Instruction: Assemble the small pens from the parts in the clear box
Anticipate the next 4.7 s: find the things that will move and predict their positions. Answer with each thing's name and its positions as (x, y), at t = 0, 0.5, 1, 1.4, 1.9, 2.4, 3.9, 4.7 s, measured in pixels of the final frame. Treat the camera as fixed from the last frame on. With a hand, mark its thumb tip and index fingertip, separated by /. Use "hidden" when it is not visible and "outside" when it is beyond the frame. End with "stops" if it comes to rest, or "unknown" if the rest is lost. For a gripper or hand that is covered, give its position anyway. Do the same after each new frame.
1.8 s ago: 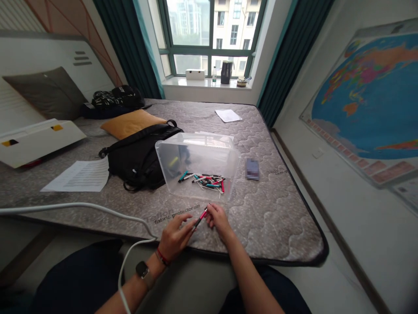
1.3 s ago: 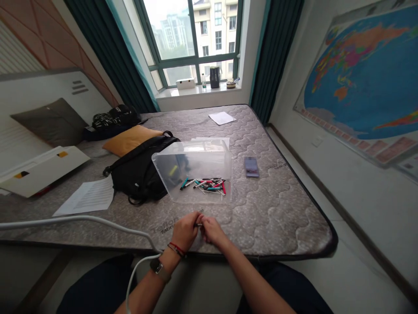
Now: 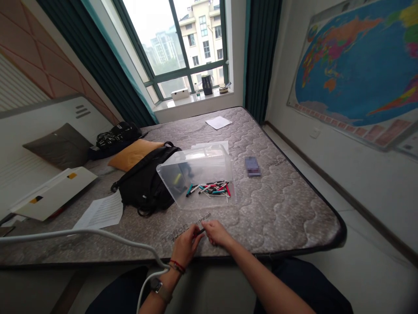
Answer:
red pen barrel: hidden hidden (197, 232) (196, 233) (195, 233) (195, 235) (204, 226) (207, 228)
left hand: (202, 234)/(200, 232) (201, 231)/(200, 233) (199, 232)/(198, 233) (197, 231)/(198, 237) (197, 235)/(196, 238) (196, 235)/(195, 240) (206, 228)/(207, 230) (206, 230)/(208, 233)
right hand: (201, 220)/(206, 235) (202, 219)/(205, 233) (203, 220)/(206, 230) (204, 223)/(207, 230) (208, 221)/(207, 221) (220, 204)/(221, 195) (205, 217)/(209, 228) (208, 221)/(211, 230)

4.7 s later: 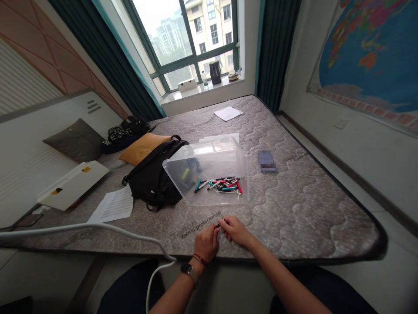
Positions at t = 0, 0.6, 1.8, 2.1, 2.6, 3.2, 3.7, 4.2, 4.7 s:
black pen cap: (219, 225) (230, 214) (225, 217) (228, 215) (224, 218) (224, 217) (225, 216) (227, 216) (240, 200)
right hand: (218, 221)/(222, 230) (225, 212)/(229, 226) (225, 212)/(225, 216) (224, 215)/(227, 209) (225, 213)/(226, 207) (225, 212)/(227, 208) (228, 210)/(228, 213) (230, 213)/(229, 209) (244, 199)/(245, 197)

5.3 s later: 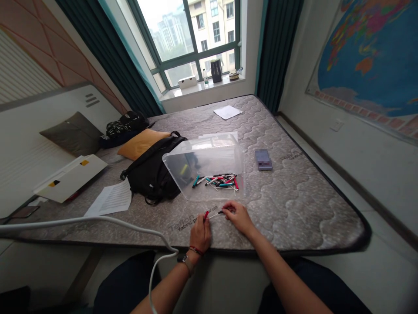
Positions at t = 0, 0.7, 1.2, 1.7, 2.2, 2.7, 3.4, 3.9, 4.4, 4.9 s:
red pen barrel: (205, 215) (211, 218) (210, 218) (210, 218) (213, 221) (213, 221) (213, 220) (212, 220) (213, 220) (209, 217)
black pen cap: (221, 212) (220, 210) (225, 214) (238, 191) (233, 199) (229, 211) (229, 216) (227, 208) hidden hidden
right hand: (222, 210)/(222, 209) (222, 210)/(223, 206) (225, 208)/(228, 209) (232, 197)/(235, 192) (210, 217)/(210, 219) (225, 215)/(226, 211) (226, 220)/(230, 221) (225, 205)/(226, 205) (212, 214)/(212, 214) (222, 212)/(226, 217)

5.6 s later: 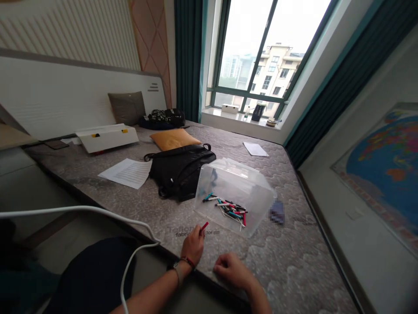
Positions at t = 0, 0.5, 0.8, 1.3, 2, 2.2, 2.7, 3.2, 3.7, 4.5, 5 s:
red pen barrel: (204, 227) (209, 233) (216, 242) (215, 242) (216, 239) (215, 242) (234, 244) (215, 244) (215, 242) (212, 238) (213, 240)
left hand: (201, 232)/(203, 235) (205, 237)/(205, 239) (208, 245)/(210, 247) (211, 245)/(211, 245) (210, 242)/(210, 244) (211, 244)/(210, 245) (212, 243)/(211, 239) (211, 243)/(211, 245) (210, 239)/(210, 241) (209, 239)/(210, 239) (207, 245)/(214, 236)
right hand: (216, 269)/(215, 274) (230, 239)/(228, 233) (215, 245)/(214, 241) (218, 241)/(215, 244) (223, 237)/(222, 237) (219, 241)/(216, 244) (236, 239)/(234, 243) (219, 238)/(218, 247) (224, 236)/(223, 243) (216, 245)/(218, 249) (216, 247)/(218, 250)

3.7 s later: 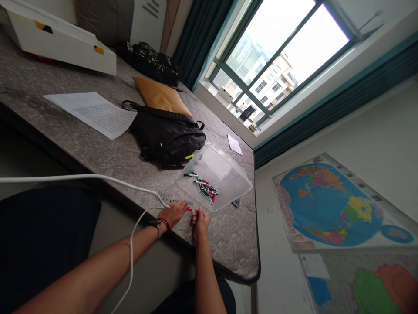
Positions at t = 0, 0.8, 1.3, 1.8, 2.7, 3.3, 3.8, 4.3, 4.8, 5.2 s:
red pen barrel: (191, 210) (189, 207) (189, 208) (188, 206) (184, 203) (182, 202) (185, 201) (187, 202) hidden hidden
left hand: (189, 207)/(186, 208) (187, 207)/(187, 207) (185, 211)/(192, 205) (188, 213)/(191, 214) (188, 212)/(189, 213) (190, 213)/(190, 209) (184, 210)/(190, 206) (178, 205)/(182, 200) (180, 206)/(184, 198) (181, 208)/(184, 204)
right hand: (201, 207)/(196, 212) (190, 212)/(191, 216) (191, 214)/(190, 216) (191, 215)/(190, 217) (191, 209)/(188, 213) (207, 201)/(208, 202) (192, 211)/(191, 214) (188, 204)/(187, 205) (203, 213)/(202, 211) (199, 217)/(197, 214)

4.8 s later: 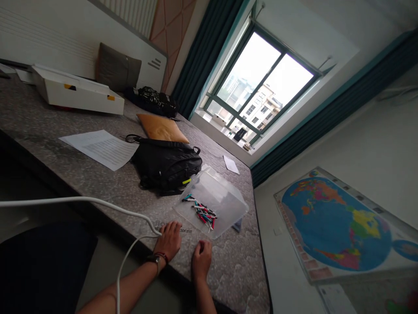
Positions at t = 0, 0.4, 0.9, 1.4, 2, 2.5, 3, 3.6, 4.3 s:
left hand: (178, 234)/(182, 225) (179, 236)/(182, 232) (183, 242)/(187, 228) (168, 234)/(176, 221) (159, 216)/(164, 203) (188, 251)/(196, 237) (189, 234)/(195, 225) (190, 203)/(191, 202) (195, 203)/(196, 204)
right hand: (202, 240)/(201, 239) (198, 245)/(196, 242) (197, 246)/(197, 242) (198, 244)/(199, 239) (205, 256)/(212, 244) (191, 252)/(195, 237) stops

